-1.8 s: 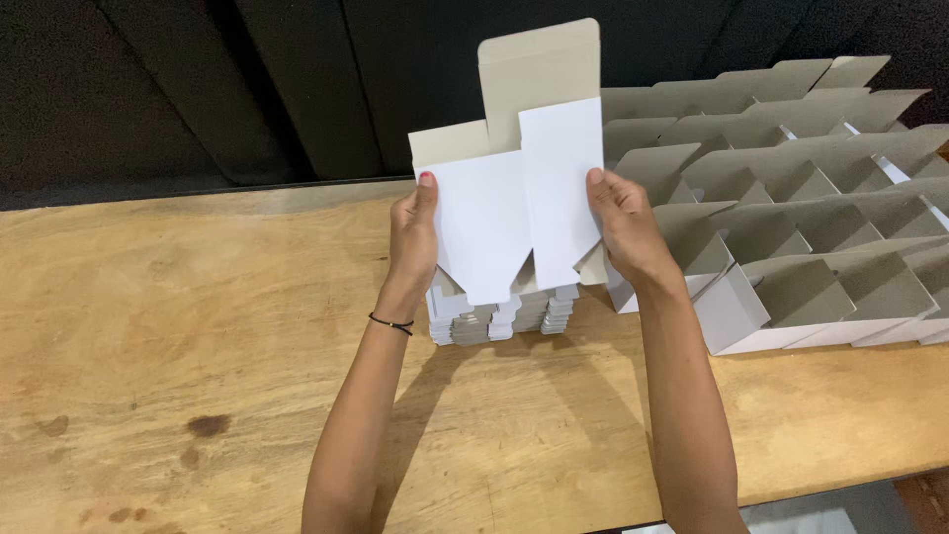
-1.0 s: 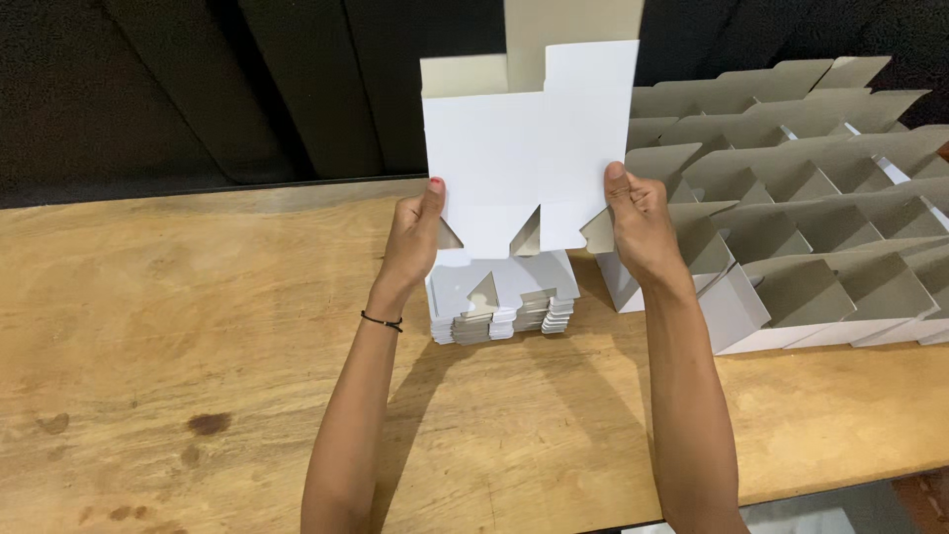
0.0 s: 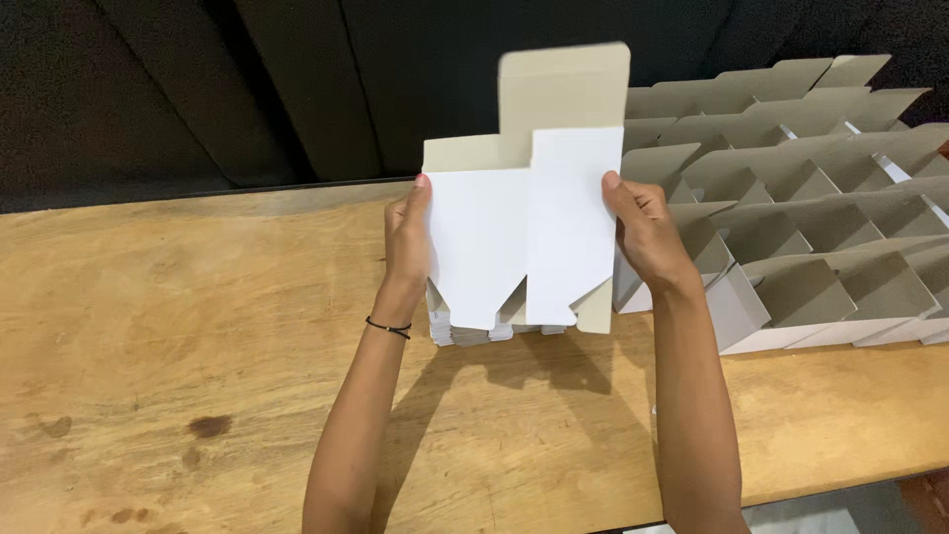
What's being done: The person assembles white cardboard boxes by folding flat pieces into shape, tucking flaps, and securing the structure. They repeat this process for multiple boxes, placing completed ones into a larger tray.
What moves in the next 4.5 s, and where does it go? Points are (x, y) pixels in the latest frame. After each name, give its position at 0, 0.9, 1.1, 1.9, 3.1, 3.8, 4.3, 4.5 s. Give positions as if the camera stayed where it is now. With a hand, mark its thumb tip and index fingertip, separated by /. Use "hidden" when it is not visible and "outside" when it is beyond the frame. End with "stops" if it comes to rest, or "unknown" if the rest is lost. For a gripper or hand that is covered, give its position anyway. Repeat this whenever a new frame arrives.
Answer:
white cardboard folding box: (525, 215) (503, 192) (517, 202) (497, 207) (567, 150) (469, 172) (505, 171) (530, 194)
left hand: (425, 179)/(443, 211) (408, 181)/(416, 202) (428, 190)/(437, 184) (478, 187)/(484, 167) (550, 259)/(469, 139) (459, 210)/(397, 142) (479, 212)/(424, 142) (493, 207)/(452, 162)
right hand: (606, 175)/(582, 209) (606, 193)/(555, 182) (590, 243)/(559, 163) (528, 287)/(514, 202) (622, 162)/(640, 154) (515, 250)/(597, 159) (521, 221)/(511, 227) (544, 204)/(534, 203)

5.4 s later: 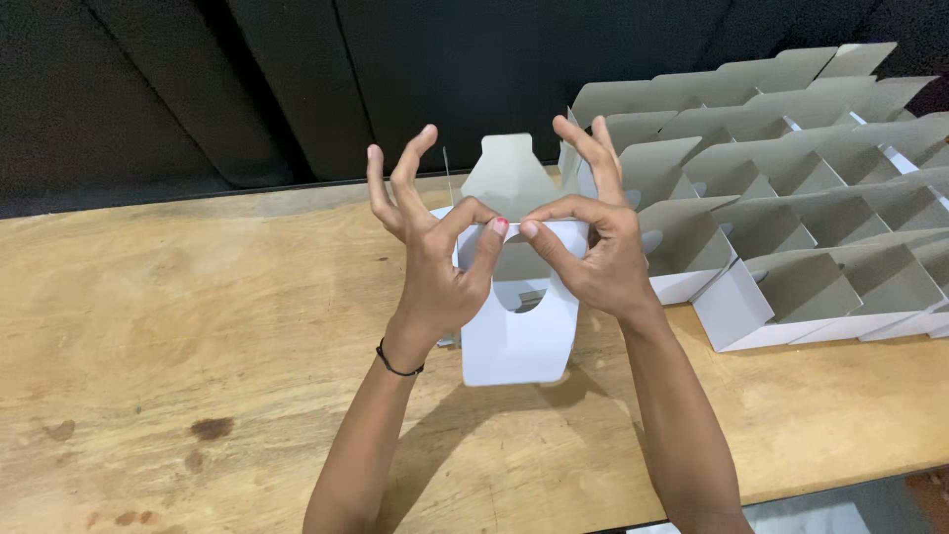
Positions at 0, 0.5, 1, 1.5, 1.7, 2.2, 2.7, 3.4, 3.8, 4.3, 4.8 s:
white cardboard folding box: (517, 260) (520, 252) (519, 240) (507, 221) (504, 216) (510, 217) (503, 225) (515, 199) (530, 202) (530, 202) (522, 199)
left hand: (504, 219)/(502, 239) (497, 223)/(494, 242) (482, 217)/(479, 252) (479, 213)/(466, 248) (479, 213)/(473, 249) (487, 221)/(475, 250) (514, 232)/(511, 254) (517, 263)/(436, 138) (526, 275)/(455, 156) (524, 284)/(445, 161) (518, 285)/(444, 164)
right hand: (524, 221)/(523, 225) (540, 218)/(537, 230) (560, 210)/(563, 230) (559, 208)/(574, 232) (564, 204)/(555, 212) (557, 218)/(550, 224) (529, 234)/(519, 237) (537, 245)/(549, 208) (557, 215)/(553, 221) (549, 228)/(551, 215) (533, 254)/(553, 217)

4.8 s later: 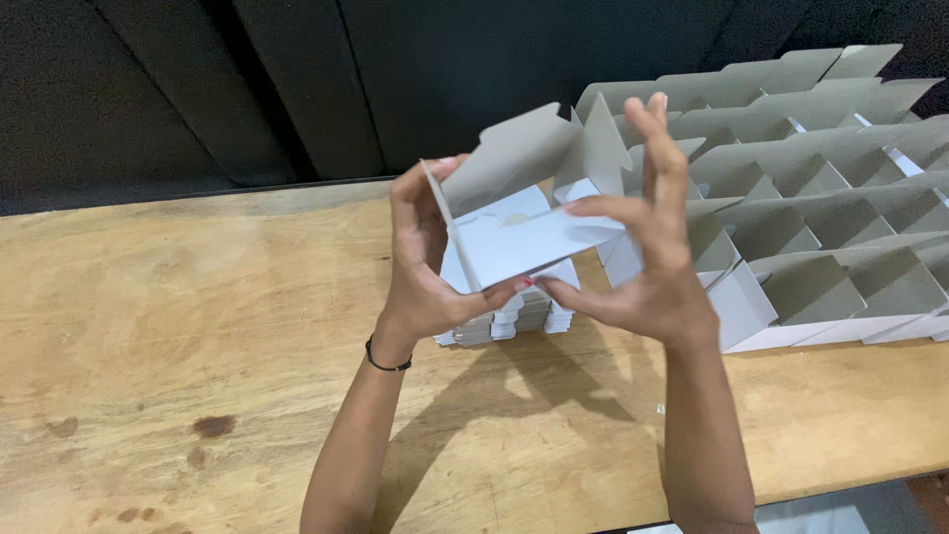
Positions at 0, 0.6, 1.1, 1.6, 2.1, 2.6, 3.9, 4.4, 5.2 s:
white cardboard folding box: (528, 200) (543, 226) (555, 229) (543, 244) (521, 261) (519, 269) (517, 248) (511, 253) (506, 262)
left hand: (524, 286)/(450, 164) (544, 299)/(480, 188) (567, 302)/(530, 227) (517, 279)/(535, 188) (494, 233)/(534, 201) (502, 242)/(515, 225) (493, 237)/(495, 243) (497, 240)/(502, 245) (479, 248)/(484, 244)
right hand: (539, 255)/(559, 218) (632, 191)/(594, 176) (591, 195)/(582, 189) (557, 203)/(560, 171) (542, 221)/(528, 205) (520, 236)/(502, 229) (526, 241)/(516, 236) (526, 240)/(510, 235) (543, 236)/(527, 232)

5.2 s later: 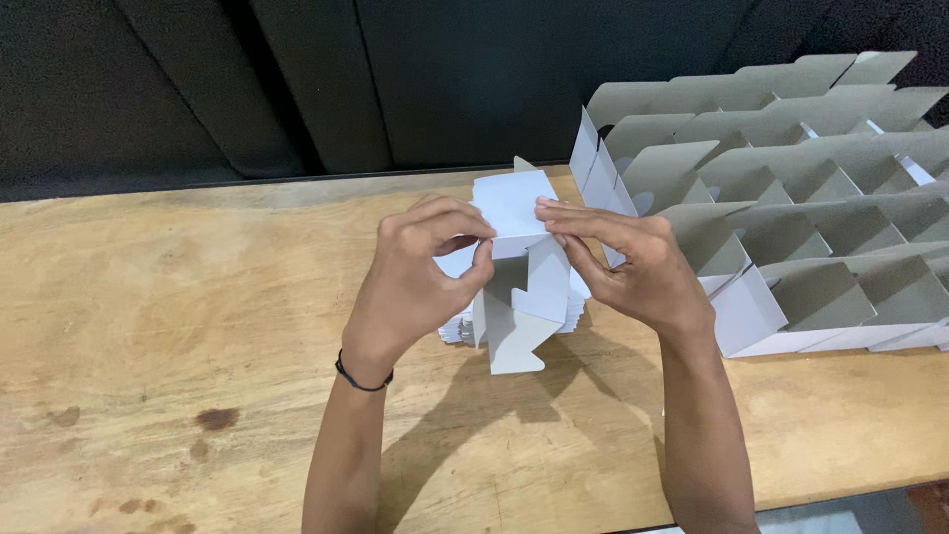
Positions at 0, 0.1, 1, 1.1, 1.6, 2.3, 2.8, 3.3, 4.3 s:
white cardboard folding box: (520, 260) (520, 259) (516, 249) (514, 249) (517, 253) (536, 236) (555, 217) (519, 228) (530, 232)
left hand: (493, 245)/(499, 241) (492, 246)/(494, 241) (480, 233)/(488, 227) (477, 232)/(485, 225) (475, 232)/(490, 231) (505, 295)/(493, 135) (536, 304)/(521, 156) (509, 254)/(469, 145) (523, 256)/(484, 145)
right hand: (558, 235)/(543, 231) (557, 235)/(541, 231) (557, 235)/(546, 231) (557, 237)/(543, 232) (558, 236)/(544, 235) (590, 192)/(581, 184) (622, 201)/(622, 150) (532, 252)/(530, 217) (540, 254)/(545, 241)

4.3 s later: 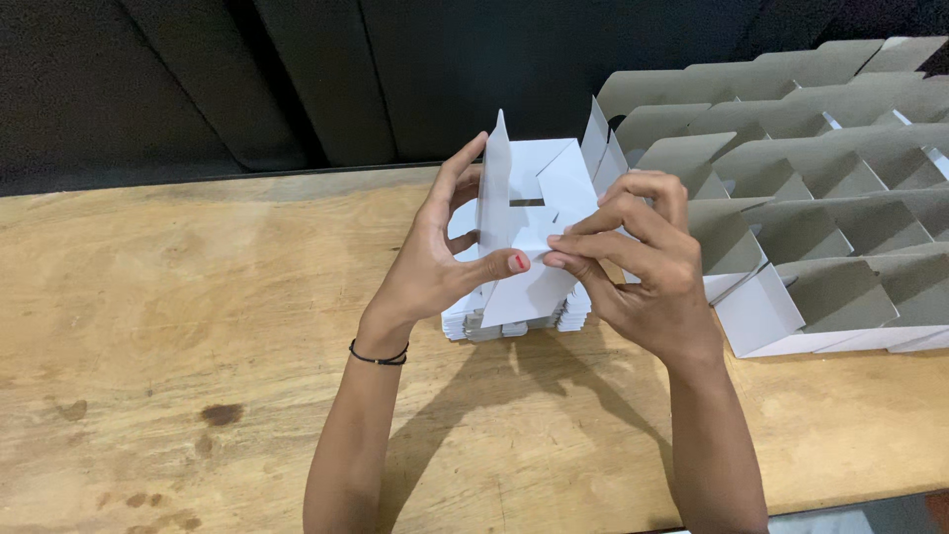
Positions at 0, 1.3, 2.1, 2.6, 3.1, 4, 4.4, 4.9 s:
white cardboard folding box: (534, 230) (536, 250) (531, 244) (537, 248) (535, 244) (556, 191) (557, 194) (596, 147)
left hand: (526, 255)/(487, 138) (536, 241)/(529, 245) (506, 235)/(507, 245) (513, 238)/(515, 242) (503, 233)/(505, 231) (537, 265)/(538, 199) (541, 279)/(544, 202) (568, 254)/(475, 170)
right hand: (544, 253)/(549, 240) (555, 245)/(556, 241) (570, 237)/(573, 225) (578, 241)/(577, 243) (573, 256)/(588, 191) (548, 278)/(684, 147) (550, 293)/(687, 149) (533, 233)/(635, 141)

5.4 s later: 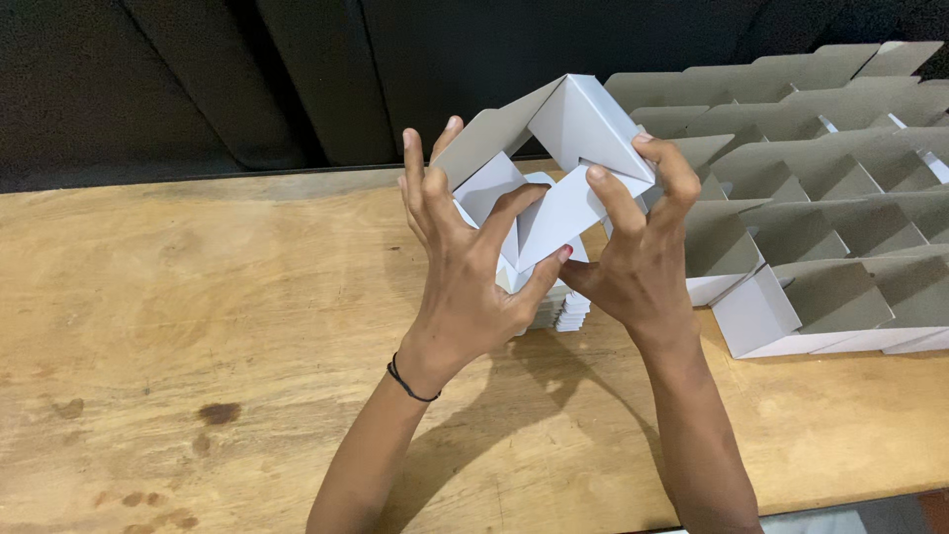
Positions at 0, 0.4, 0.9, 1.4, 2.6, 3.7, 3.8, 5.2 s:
white cardboard folding box: (546, 178) (549, 178) (603, 149) (550, 189) (538, 179) (538, 188) (528, 196) (528, 208)
left hand: (568, 246)/(550, 194) (572, 243)/(545, 193) (568, 249)/(492, 154) (495, 240)/(473, 146) (511, 219)/(444, 178) (497, 211)/(432, 174) (489, 205)/(424, 171) (520, 224)/(459, 155)
right hand: (568, 216)/(596, 177) (567, 216)/(603, 173) (542, 231)/(682, 136) (549, 268)/(683, 116) (511, 261)/(627, 161) (527, 309)/(613, 159) (539, 295)/(577, 163) (566, 238)/(597, 217)

